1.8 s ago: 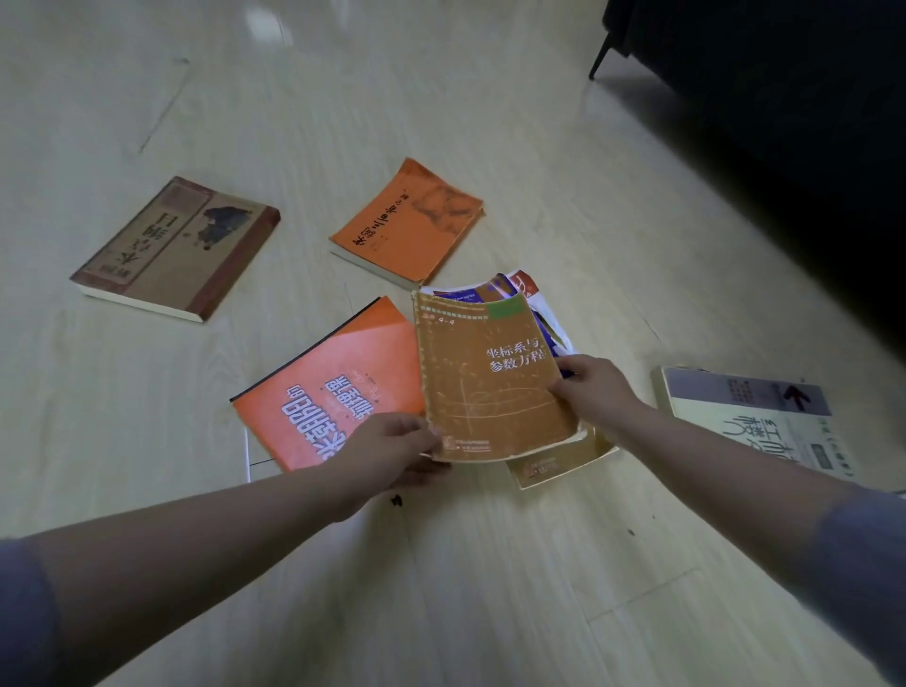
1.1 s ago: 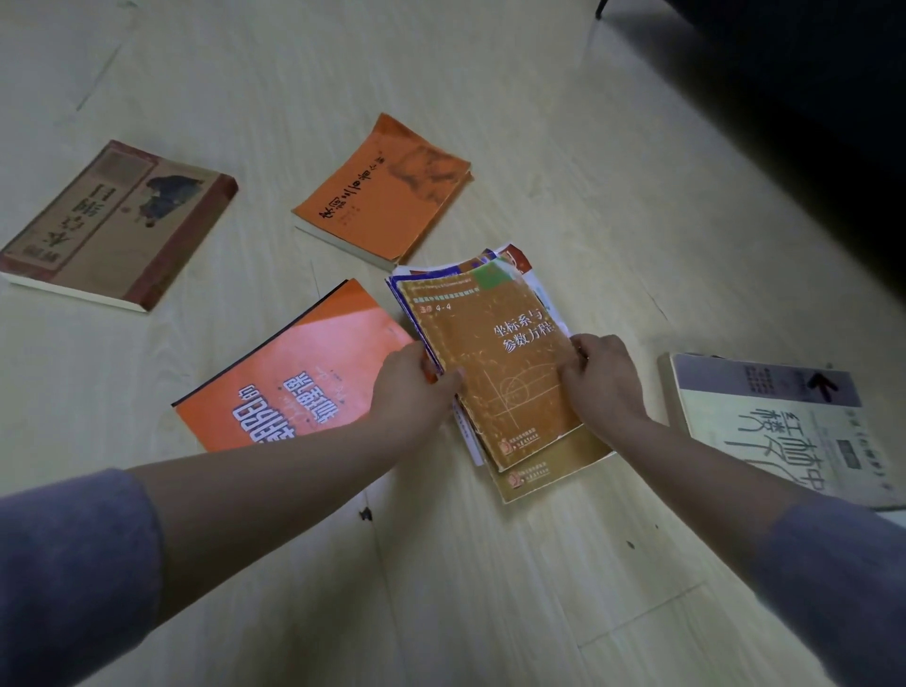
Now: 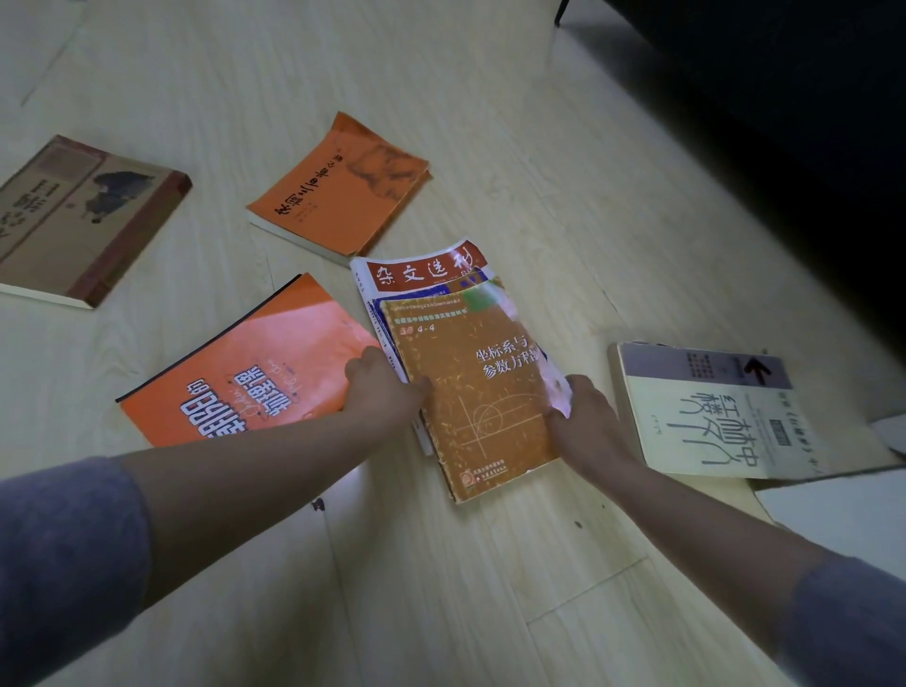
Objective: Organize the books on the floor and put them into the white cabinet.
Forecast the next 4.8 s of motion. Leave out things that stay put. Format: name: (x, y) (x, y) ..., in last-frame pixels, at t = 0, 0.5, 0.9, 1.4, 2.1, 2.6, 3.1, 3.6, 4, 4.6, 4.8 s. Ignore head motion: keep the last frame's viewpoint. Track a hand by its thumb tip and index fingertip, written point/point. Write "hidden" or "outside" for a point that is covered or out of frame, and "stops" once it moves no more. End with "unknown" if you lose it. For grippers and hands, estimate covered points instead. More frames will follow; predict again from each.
stack of thin books with brown textbook cover: (474, 382) (457, 346) (449, 341) (479, 357) (516, 333) (512, 337) stops
left hand: (427, 372)/(389, 356) (413, 352)/(380, 350) (412, 331)/(390, 346) (443, 366)/(419, 339) (469, 319)/(442, 294) (462, 301)/(435, 283) (463, 286)/(440, 295) (464, 293)/(440, 293) (458, 283)/(443, 291) (456, 290)/(446, 288) (459, 285)/(446, 282)
right hand: (554, 406)/(563, 385) (538, 354)/(542, 342) (495, 371)/(516, 359) (512, 342)/(508, 342) (546, 344)/(573, 313) (594, 355)/(571, 351) (613, 352)/(580, 344) (588, 370)/(570, 345) (552, 393)/(579, 354) (540, 393)/(576, 355) (540, 390)/(579, 351)

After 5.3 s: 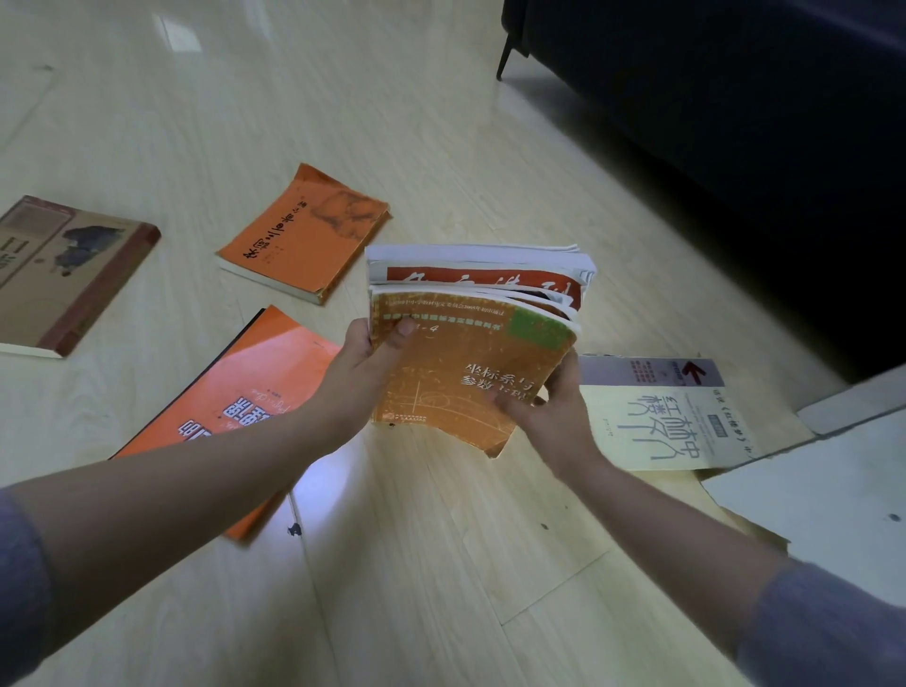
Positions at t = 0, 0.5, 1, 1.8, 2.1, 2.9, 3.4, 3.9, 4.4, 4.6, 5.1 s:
stack of thin books with brown textbook cover: (467, 360) (465, 363) (776, 291) hidden hidden hidden hidden hidden hidden hidden hidden
left hand: (410, 313)/(403, 314) (402, 369)/(391, 349) (573, 287)/(535, 292) unknown
right hand: (481, 390)/(538, 335) (486, 391)/(511, 360) (729, 357)/(722, 333) unknown

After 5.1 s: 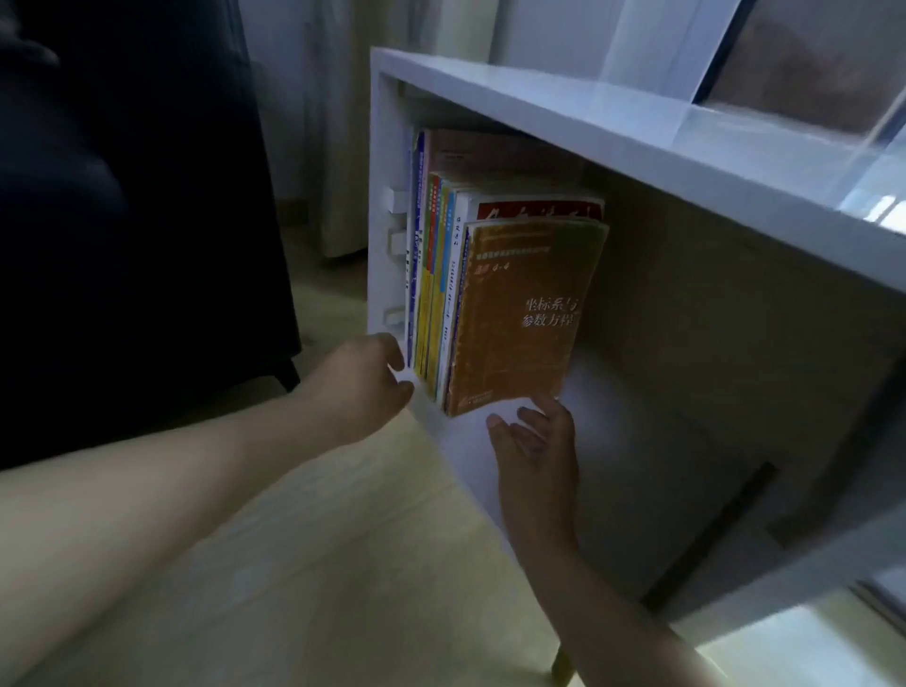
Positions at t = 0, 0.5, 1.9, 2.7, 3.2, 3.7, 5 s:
left hand: (409, 377)/(401, 362) (135, 503)/(158, 444) unknown
right hand: (495, 417)/(529, 390) (284, 460)/(313, 399) unknown

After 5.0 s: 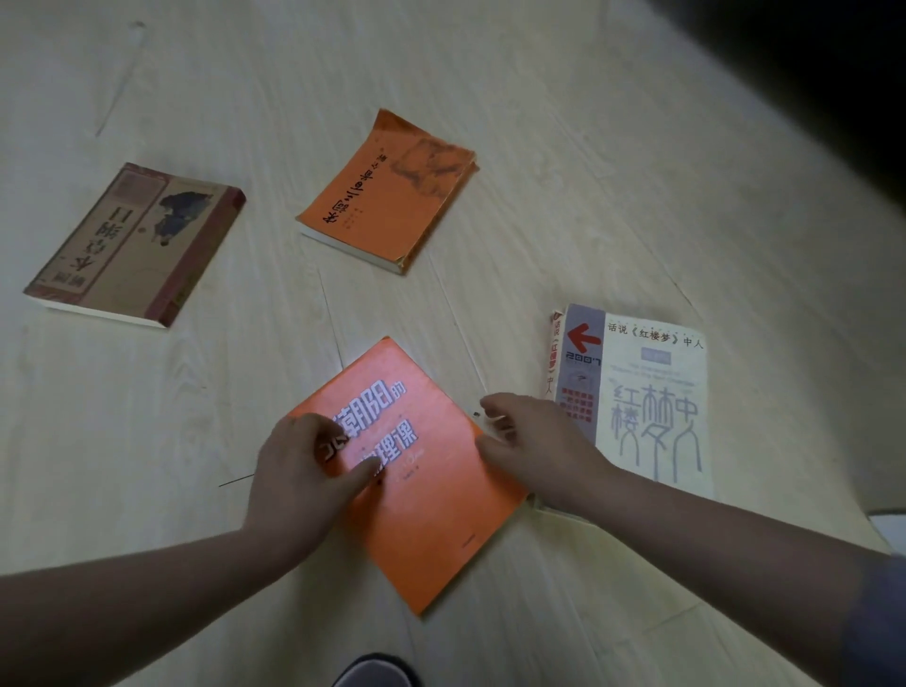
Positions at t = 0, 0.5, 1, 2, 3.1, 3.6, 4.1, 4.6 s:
cream book with purple stripe: (631, 404) (631, 404) (631, 404) (631, 404) (580, 355) (563, 388) (798, 304) (822, 340)
bright orange physics book with white title: (403, 470) (413, 487) (486, 467) (673, 423) (665, 427) (664, 460) (783, 454) (784, 456)
left hand: (380, 461)/(343, 434) (363, 443)/(309, 452) (432, 412)/(405, 424) (586, 392)/(587, 375) (590, 392)/(573, 390) (634, 444)/(571, 418) (682, 450)/(637, 379) (670, 448)/(666, 363)
right hand: (476, 434)/(478, 403) (465, 465)/(490, 437) (515, 451)/(507, 426) (696, 424)/(678, 424) (656, 440)/(681, 426) (651, 453)/(674, 439) (751, 450)/(773, 401) (747, 461)/(784, 409)

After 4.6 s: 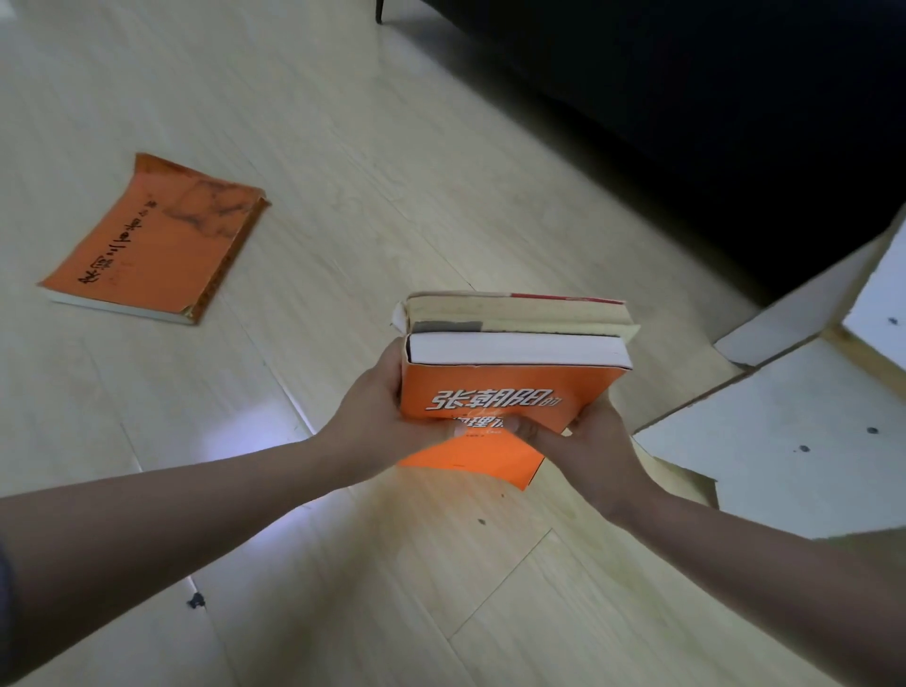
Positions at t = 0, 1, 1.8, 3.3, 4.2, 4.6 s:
cream book with purple stripe: (512, 312) outside hidden outside hidden hidden
bright orange physics book with white title: (495, 411) outside outside outside outside outside
left hand: (457, 428)/(443, 355) (821, 406)/(753, 274) outside outside outside outside
right hand: (507, 421)/(538, 370) (882, 429)/(873, 363) outside outside unknown

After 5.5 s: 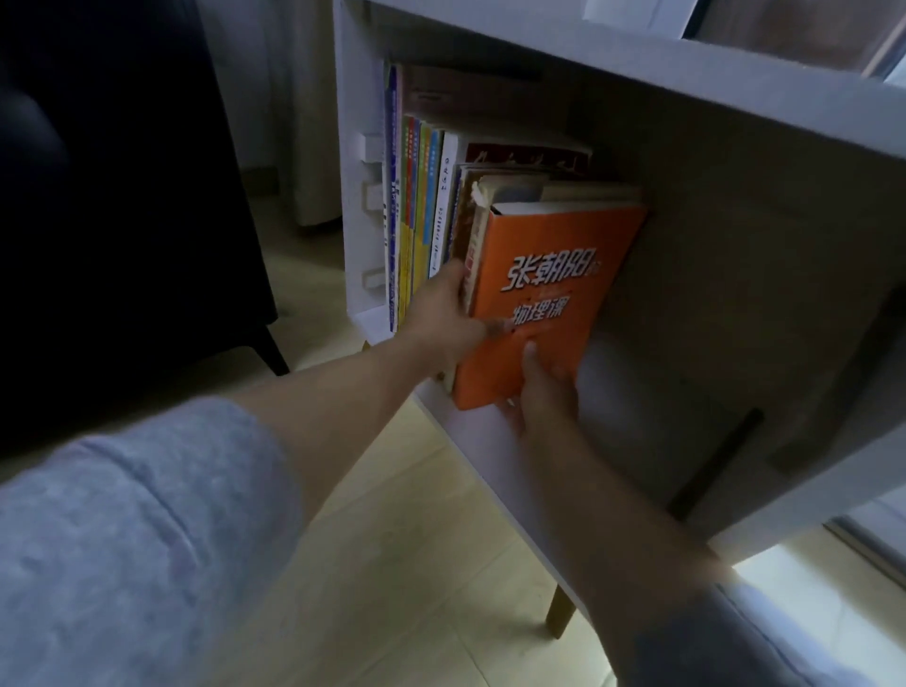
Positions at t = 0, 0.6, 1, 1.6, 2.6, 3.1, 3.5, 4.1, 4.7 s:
cream book with purple stripe: (517, 194) (459, 257) (460, 251) (456, 265) hidden hidden hidden hidden hidden
bright orange physics book with white title: (541, 305) (527, 295) (523, 293) (525, 298) hidden hidden hidden hidden hidden
left hand: (513, 320)/(482, 271) (483, 312)/(444, 307) (473, 308)/(447, 281) (410, 381)/(392, 354) unknown
right hand: (525, 343)/(541, 354) (514, 338)/(536, 350) (515, 343)/(533, 354) (496, 385)/(497, 382) unknown

